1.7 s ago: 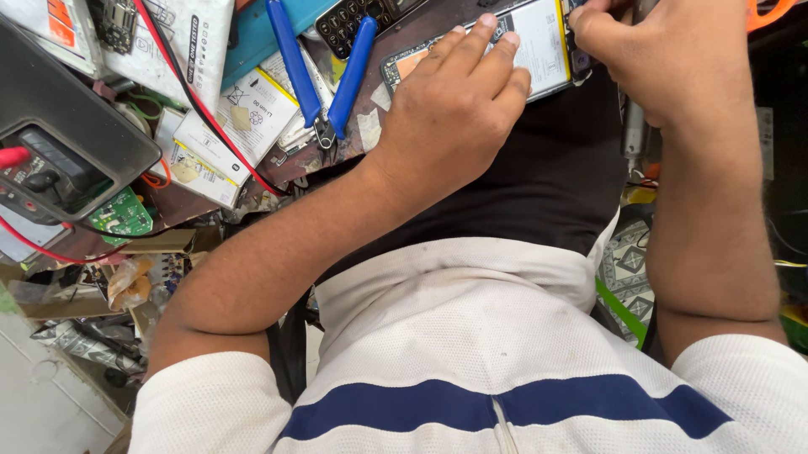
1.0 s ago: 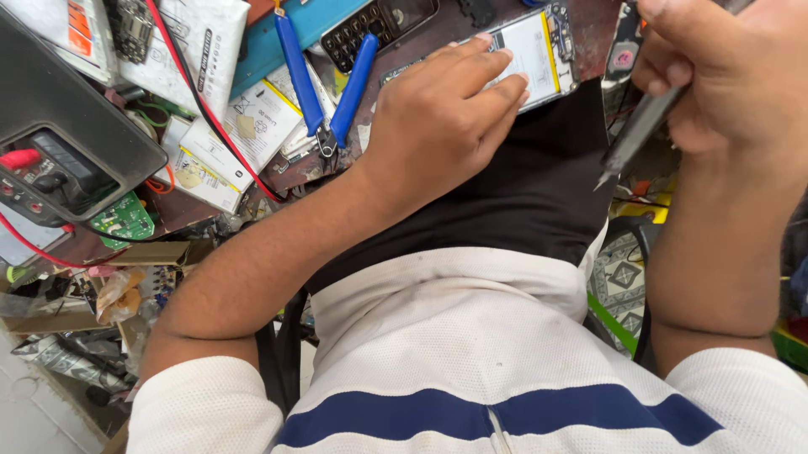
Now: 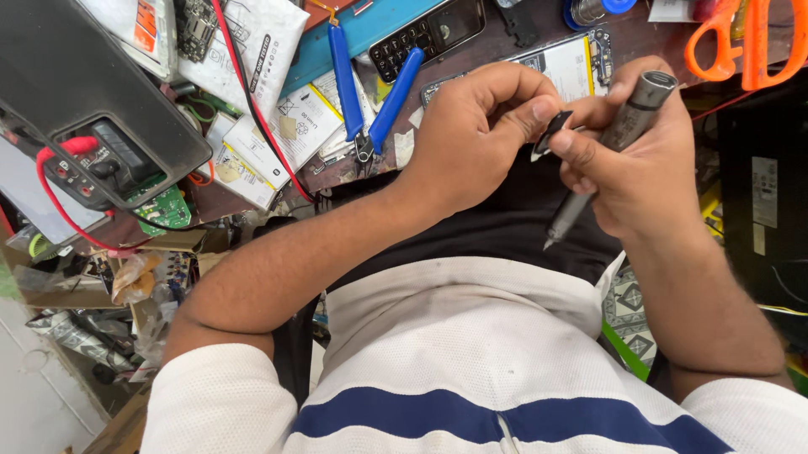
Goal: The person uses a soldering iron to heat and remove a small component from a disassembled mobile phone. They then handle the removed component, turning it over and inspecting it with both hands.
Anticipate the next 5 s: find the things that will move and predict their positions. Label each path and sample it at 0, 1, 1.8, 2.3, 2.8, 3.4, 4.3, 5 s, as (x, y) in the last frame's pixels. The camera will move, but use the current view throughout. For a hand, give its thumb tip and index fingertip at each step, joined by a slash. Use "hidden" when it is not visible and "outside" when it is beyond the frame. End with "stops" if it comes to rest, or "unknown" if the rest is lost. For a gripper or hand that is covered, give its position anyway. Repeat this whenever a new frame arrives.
grey pen-shaped electric screwdriver: (609, 151) (619, 135) (556, 188) (594, 165) (660, 160) (748, 175) (631, 224) (673, 235)
small black phone speaker module: (552, 131) (578, 102) (488, 184) (528, 145) (557, 144) (551, 126) hidden (596, 172)
white adhesive strip: (537, 154) (566, 130) (490, 200) (522, 164) (545, 150) (586, 126) hidden (586, 195)
left hand: (547, 102)/(552, 109) (507, 65)/(502, 89) (457, 66)/(469, 57) (477, 68)/(476, 39) (563, 171)/(553, 104) (547, 143)/(540, 131) (557, 170)/(573, 139) (577, 180)/(596, 151)
right hand: (561, 136)/(620, 98) (586, 106)/(633, 72) (506, 190)/(540, 154) (543, 150)/(590, 121) (571, 147)/(652, 130) (630, 142)/(741, 122) (565, 155)/(629, 173) (589, 199)/(683, 218)

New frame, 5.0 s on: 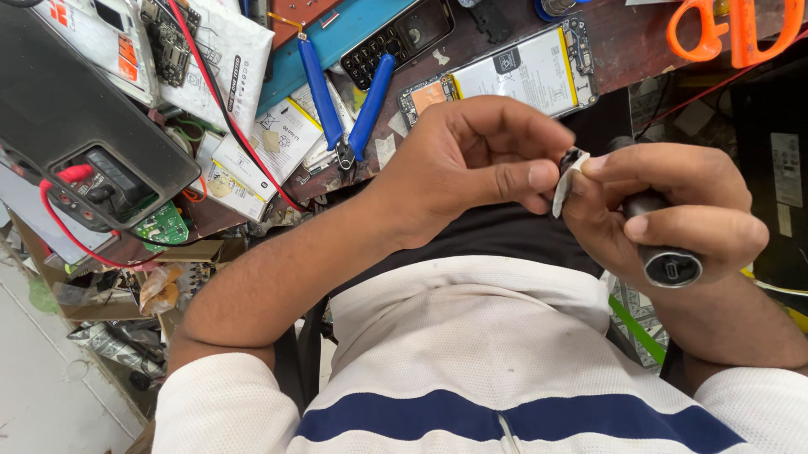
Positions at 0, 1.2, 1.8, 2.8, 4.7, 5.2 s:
grey pen-shaped electric screwdriver: (651, 221) (641, 246) (711, 75) (742, 64) hidden hidden
small black phone speaker module: (569, 160) (511, 142) (512, 154) (516, 151) (548, 131) (531, 184)
white adhesive strip: (566, 184) (589, 248) (629, 105) (614, 85) stops
left hand: (547, 170)/(570, 139) (481, 132)/(513, 105) (478, 149)/(513, 126) (495, 141)/(522, 119) (527, 127)/(557, 87) (508, 201)/(524, 170)
right hand: (568, 188)/(657, 203) (569, 267)/(648, 298) (653, 105)/(694, 93) (648, 108)/(715, 63) (720, 18)/outside (561, 223)/(561, 188)

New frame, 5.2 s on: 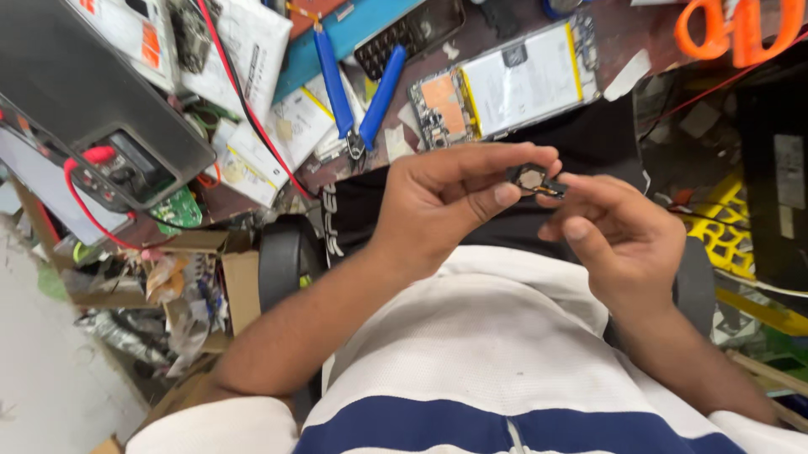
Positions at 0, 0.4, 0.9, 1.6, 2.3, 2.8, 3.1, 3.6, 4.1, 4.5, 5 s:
small black phone speaker module: (538, 182) (516, 222) (519, 235) (513, 235) (512, 218) (514, 219) (511, 217) (513, 214) (509, 213) (509, 218) (518, 231)
left hand: (516, 197)/(532, 167) (492, 231)/(496, 207) (505, 250)/(503, 221) (505, 246)/(502, 219) (507, 226)/(494, 215) (501, 217)/(491, 214) (501, 222)/(488, 216) (494, 215)/(492, 212) (486, 214)/(489, 214) (486, 217)/(487, 220) (502, 249)/(493, 244)
right hand: (566, 221)/(567, 186) (526, 240)/(535, 213) (525, 241)/(529, 218) (529, 232)/(533, 223) (524, 214)/(526, 203) (513, 225)/(524, 206) (515, 220)/(525, 206) (514, 221)/(527, 201) (517, 222)/(533, 192) (516, 227)/(535, 204) (522, 229)/(530, 207)

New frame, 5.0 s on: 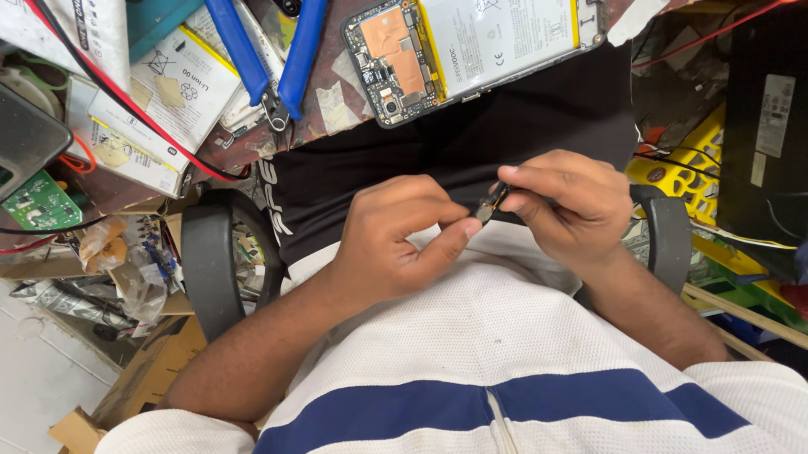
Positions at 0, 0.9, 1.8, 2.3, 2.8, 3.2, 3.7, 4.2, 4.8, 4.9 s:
small black phone speaker module: (491, 202) (495, 197) (499, 201) (499, 201) (497, 201) (495, 204) (498, 210) (501, 211) stops
left hand: (472, 228)/(462, 220) (471, 218)/(465, 213) (479, 224)/(469, 218) (480, 225)/(471, 220) (478, 227)/(469, 222) (486, 236)/(474, 229) stops
right hand: (495, 197)/(505, 172) (492, 209)/(512, 159) (495, 211)/(512, 161) (495, 213)/(512, 163) (494, 209)/(508, 161) (493, 210)/(502, 161) (494, 210)/(506, 165) (501, 209)/(515, 167) (501, 211)/(521, 172) (502, 213)/(523, 175)

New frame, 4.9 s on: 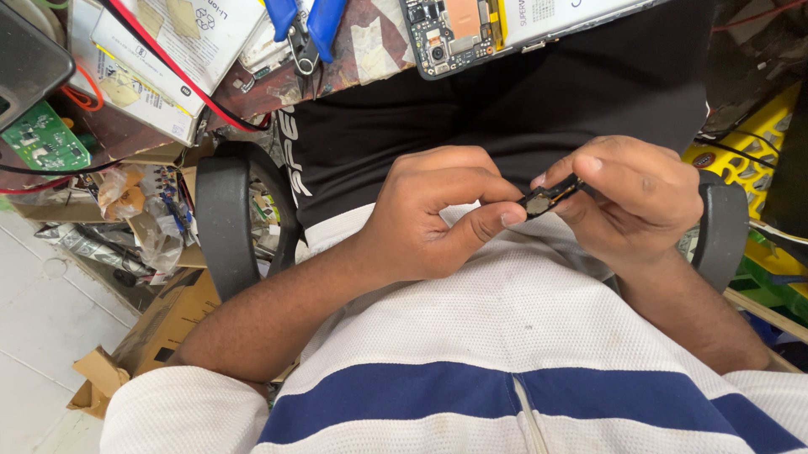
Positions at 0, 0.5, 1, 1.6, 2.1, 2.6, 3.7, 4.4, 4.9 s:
opened smartphone with exposed battery: (540, 18) (540, 18) (540, 18) (540, 18) (540, 18) outside outside outside outside
small black phone speaker module: (549, 197) (545, 195) (526, 171) (517, 164) (557, 105) (596, 88) hidden hidden hidden
left hand: (521, 218)/(515, 206) (520, 207)/(506, 199) (533, 198)/(520, 163) (517, 183)/(504, 173) (499, 144)/(477, 130) outside outside outside outside
right hand: (542, 194)/(576, 152) (531, 222)/(574, 165) (537, 183)/(571, 155) (527, 170)/(538, 158) (561, 120)/(563, 119) (622, 71)/(614, 77) (538, 40)/(555, 20) outside/(502, 20) (469, 37)/(508, 19)

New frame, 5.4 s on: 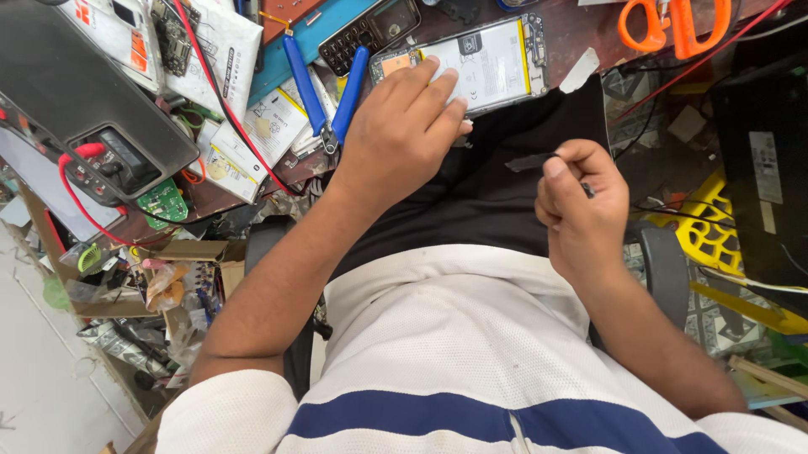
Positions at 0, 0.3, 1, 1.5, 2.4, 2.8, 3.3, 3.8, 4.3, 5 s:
small black phone speaker module: (587, 190) (589, 180) (580, 176) (567, 181) (551, 200) (544, 209) (541, 210) (535, 174) (523, 187) (511, 178)
thin black tape strip: (529, 161) (530, 153) (524, 156) (513, 165) (494, 196) (491, 207) (489, 199) (485, 184) (497, 194) (490, 182)
left hand: (466, 126)/(458, 97) (463, 148)/(462, 122) (435, 165)/(425, 176) (324, 123)/(304, 124) (477, 199)/(473, 199) (477, 206)/(471, 204) (472, 197)/(468, 193) (464, 192)/(462, 182) (473, 195)/(478, 191) (468, 187)/(474, 180)
right hand: (553, 165)/(560, 159) (555, 156)/(563, 152) (547, 158)/(556, 160) (532, 165)/(542, 167) (541, 183)/(531, 186) (503, 209)/(507, 214) (507, 187)/(519, 194) (539, 189)/(532, 134) (521, 195)/(527, 177) (527, 181)/(515, 158)

